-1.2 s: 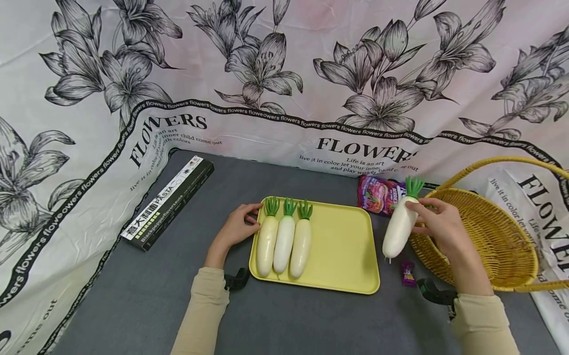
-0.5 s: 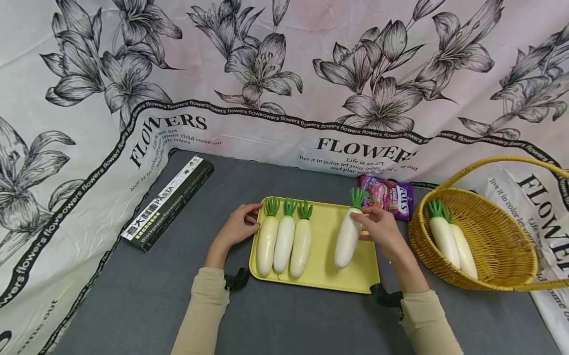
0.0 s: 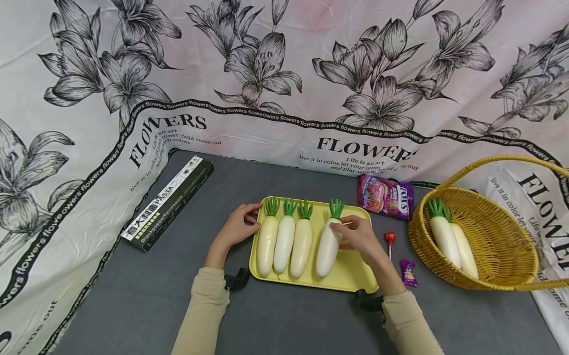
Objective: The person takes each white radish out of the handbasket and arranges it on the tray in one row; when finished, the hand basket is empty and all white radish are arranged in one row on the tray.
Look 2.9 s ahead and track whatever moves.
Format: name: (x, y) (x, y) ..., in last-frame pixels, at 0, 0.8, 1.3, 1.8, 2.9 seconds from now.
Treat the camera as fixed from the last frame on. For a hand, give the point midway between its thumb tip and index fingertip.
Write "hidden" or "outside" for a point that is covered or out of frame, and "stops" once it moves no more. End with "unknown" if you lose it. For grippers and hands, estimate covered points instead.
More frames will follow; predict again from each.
right hand: (338, 222) (327, 226) (331, 224) (344, 218) (408, 196)

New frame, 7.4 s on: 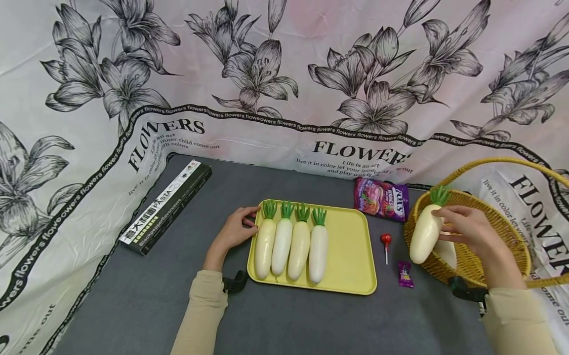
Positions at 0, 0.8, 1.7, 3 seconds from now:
cream-white radish with green leaves: (427, 230) (385, 230) (346, 241) (339, 254)
right hand: (433, 211) (395, 208) (354, 220) (345, 230)

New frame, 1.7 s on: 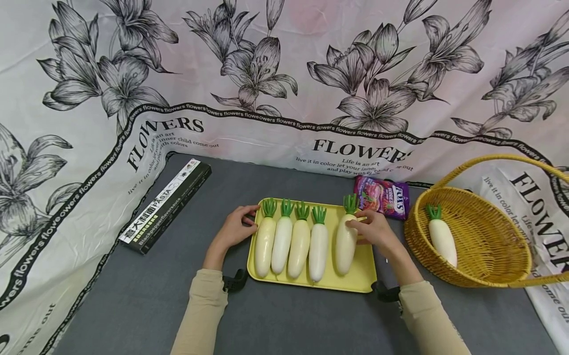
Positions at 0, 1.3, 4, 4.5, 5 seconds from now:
cream-white radish with green leaves: (346, 240) (339, 253) stops
right hand: (354, 218) (345, 229) unknown

